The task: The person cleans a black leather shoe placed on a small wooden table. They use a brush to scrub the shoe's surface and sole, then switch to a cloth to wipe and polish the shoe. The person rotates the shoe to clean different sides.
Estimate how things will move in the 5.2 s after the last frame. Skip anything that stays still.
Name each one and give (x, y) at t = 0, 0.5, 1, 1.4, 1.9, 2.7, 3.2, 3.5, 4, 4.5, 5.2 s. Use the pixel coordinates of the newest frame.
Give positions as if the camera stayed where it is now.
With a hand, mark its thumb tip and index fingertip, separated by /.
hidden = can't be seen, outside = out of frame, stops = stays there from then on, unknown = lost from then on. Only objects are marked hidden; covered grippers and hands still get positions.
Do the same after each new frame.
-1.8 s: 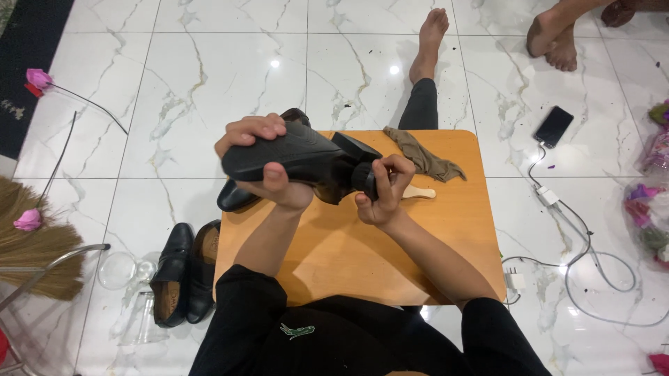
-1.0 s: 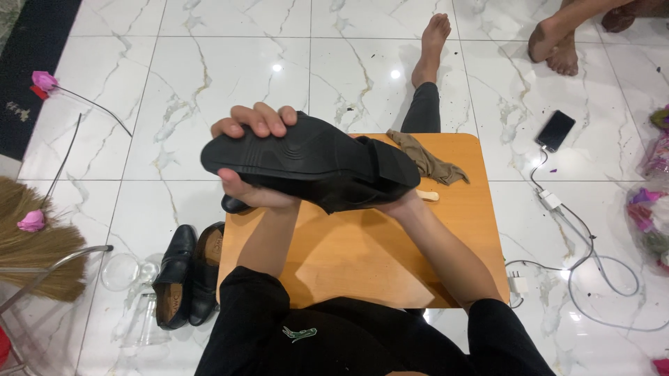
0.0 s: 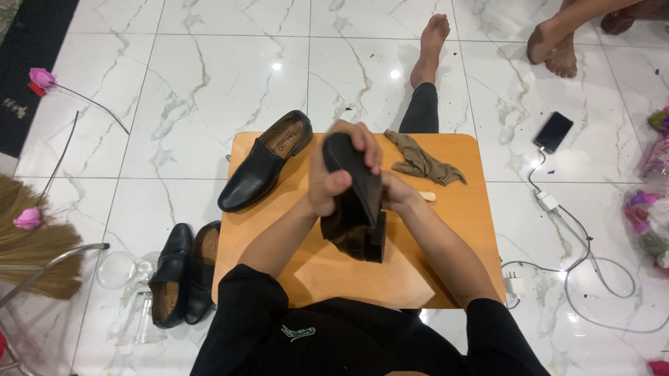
black leather loafer: (353, 201) (352, 200) (328, 158) (339, 155) (367, 169) (354, 203) stops
black oval polishing sponge: hidden hidden (401, 200) (414, 190) (390, 151) (363, 178) (364, 177) (375, 175) (381, 158) (384, 163) (390, 163)
left hand: (346, 178)/(357, 147) (330, 148)/(338, 131) (264, 83)/(280, 98) (316, 80)/(310, 93) (356, 101)/(366, 101) (380, 149)/(371, 151) (378, 153)/(372, 142) (372, 141)/(374, 144) (369, 143)/(370, 142) stops
right hand: (375, 172)/(363, 178) (371, 178)/(361, 185) (382, 176)/(380, 198) (402, 174)/(385, 173) (373, 156)/(384, 116) (356, 196)/(346, 178) (358, 195)/(350, 176) (363, 191)/(357, 172) (370, 168)/(367, 151) (380, 178)/(369, 149) (383, 178)/(382, 146)

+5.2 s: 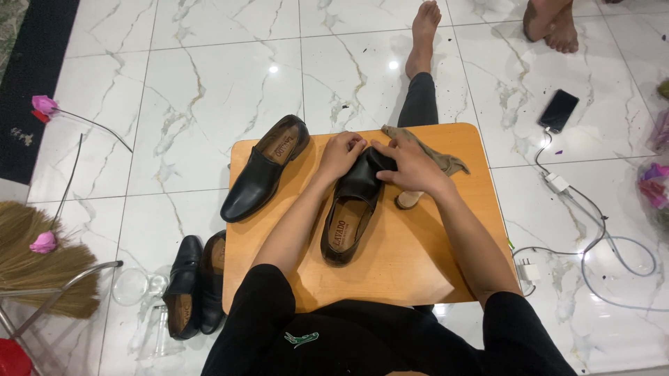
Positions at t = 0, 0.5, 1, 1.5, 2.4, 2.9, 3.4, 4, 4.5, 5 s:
black leather loafer: (353, 206) (353, 205) (352, 206) (351, 203) (348, 208) (336, 209) stops
black oval polishing sponge: (384, 161) (380, 160) (377, 168) (381, 183) (377, 174) (376, 173) (369, 180) (361, 179) (369, 162) (371, 160)
wooden shoe brush: (409, 198) (409, 198) (409, 198) (410, 182) (406, 156) stops
left hand: (364, 143)/(362, 143) (364, 143)/(361, 142) (367, 141)/(362, 144) (356, 194)/(365, 175) (342, 207)/(353, 184) (333, 198)/(347, 186) (338, 205)/(342, 163) (332, 202)/(312, 158) (326, 197)/(310, 184) (326, 197)/(314, 191)
right hand: (377, 177)/(374, 144) (369, 174)/(370, 142) (370, 185)/(363, 158) (373, 194)/(376, 161) (371, 180)/(373, 154) (370, 182)/(364, 163) (376, 186)/(348, 178) (380, 182)/(347, 171) (379, 165)/(364, 161) (377, 156)/(366, 158)

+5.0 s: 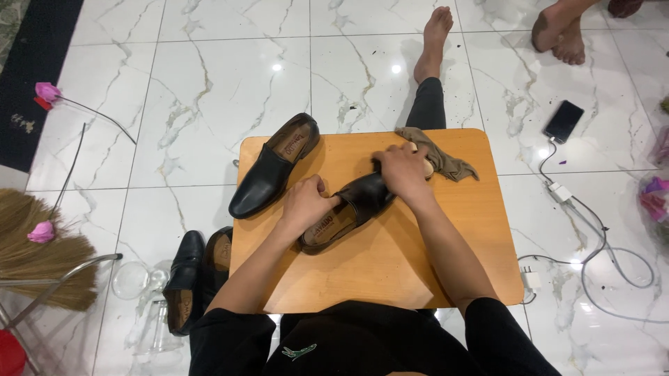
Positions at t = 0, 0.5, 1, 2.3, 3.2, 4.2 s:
black oval polishing sponge: (380, 164) (371, 174) (378, 170) (383, 183) (403, 171) (379, 196)
right hand: (387, 160)/(375, 161) (380, 171)/(362, 167) (390, 173)/(367, 168) (372, 196)/(368, 176) (396, 181)/(397, 162) (371, 200)/(367, 183)

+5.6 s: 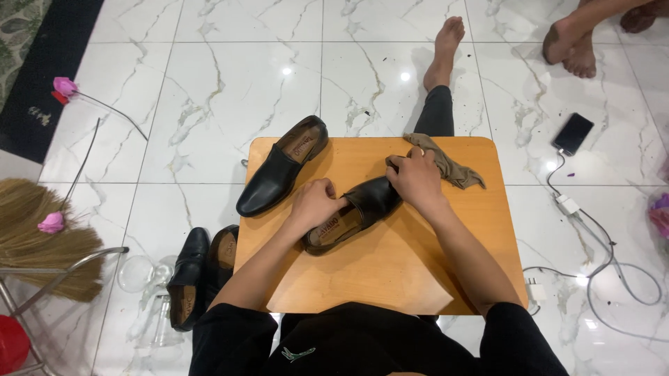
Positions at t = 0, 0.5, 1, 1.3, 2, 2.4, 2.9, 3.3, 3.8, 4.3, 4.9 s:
black leather loafer: (354, 213) (353, 212) (355, 212) (353, 212) (355, 212) (356, 211) (356, 211) (355, 211) (357, 210) (351, 203) (350, 197)
black oval polishing sponge: (396, 166) (390, 168) (382, 197) (407, 175) (374, 197) (360, 195) (354, 191) (397, 192) (414, 185) (400, 176) (353, 216)
left hand: (343, 200)/(332, 198) (342, 200)/(331, 197) (343, 201)/(333, 198) (344, 201)/(333, 197) (342, 199)/(331, 198) (343, 198)/(333, 198) (341, 198)/(333, 197) (344, 199)/(334, 199) (344, 200)/(340, 200) (331, 191)/(343, 189) (333, 187)/(345, 189)
right hand: (391, 168)/(392, 160) (382, 178)/(380, 166) (375, 206)/(371, 188) (395, 187)/(398, 164) (370, 203)/(366, 183) (359, 191)/(356, 177) (350, 190)/(352, 174) (389, 203)/(385, 178) (405, 194)/(418, 160) (391, 187)/(398, 157) (360, 234)/(334, 225)

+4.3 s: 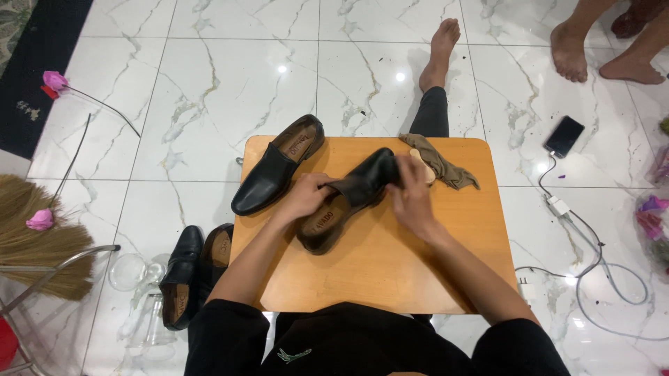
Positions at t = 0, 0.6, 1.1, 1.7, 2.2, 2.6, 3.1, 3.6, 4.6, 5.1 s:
black leather loafer: (347, 201) (347, 194) (352, 190) (354, 191) (354, 190) (354, 192) (353, 198) (352, 204) (368, 226) (364, 216)
black oval polishing sponge: (396, 173) (349, 213) (344, 235) (369, 192) (374, 190) (387, 177) (393, 178) (375, 190) (400, 185) (405, 171)
left hand: (327, 188)/(340, 186) (329, 184)/(342, 186) (336, 184)/(343, 190) (341, 186)/(342, 196) (343, 187)/(344, 194) (343, 188)/(349, 192) (339, 196)/(350, 191) (342, 198)/(349, 198) (360, 215)/(362, 206) (350, 206)/(350, 204)
right hand: (387, 185)/(395, 154) (356, 231)/(330, 222) (344, 253)/(326, 249) (371, 204)/(355, 196) (375, 209)/(359, 197) (389, 192)/(371, 184) (397, 194)/(379, 180) (373, 203)/(359, 196) (414, 178)/(393, 173) (408, 177)/(388, 169)

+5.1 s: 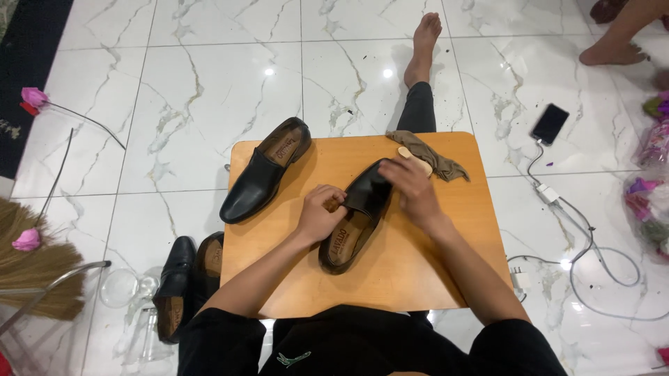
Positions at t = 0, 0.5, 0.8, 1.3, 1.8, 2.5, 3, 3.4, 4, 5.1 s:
black oval polishing sponge: (395, 170) (392, 166) (382, 163) (380, 170) (373, 181) (395, 188) (393, 203) (385, 204) (401, 190) (389, 204)
left hand: (343, 207)/(343, 205) (348, 207)/(342, 204) (348, 207)/(344, 196) (351, 209)/(339, 177) (351, 208)/(342, 177) (352, 208)/(355, 184) (351, 208)/(356, 190) stops
right hand: (399, 176)/(379, 169) (391, 173)/(373, 165) (392, 169)/(369, 162) (387, 181)/(365, 174) (375, 194)/(354, 188) (404, 198)/(387, 195) (381, 213)/(380, 195) (375, 218)/(371, 200) (391, 193)/(389, 177) (380, 207)/(376, 191)

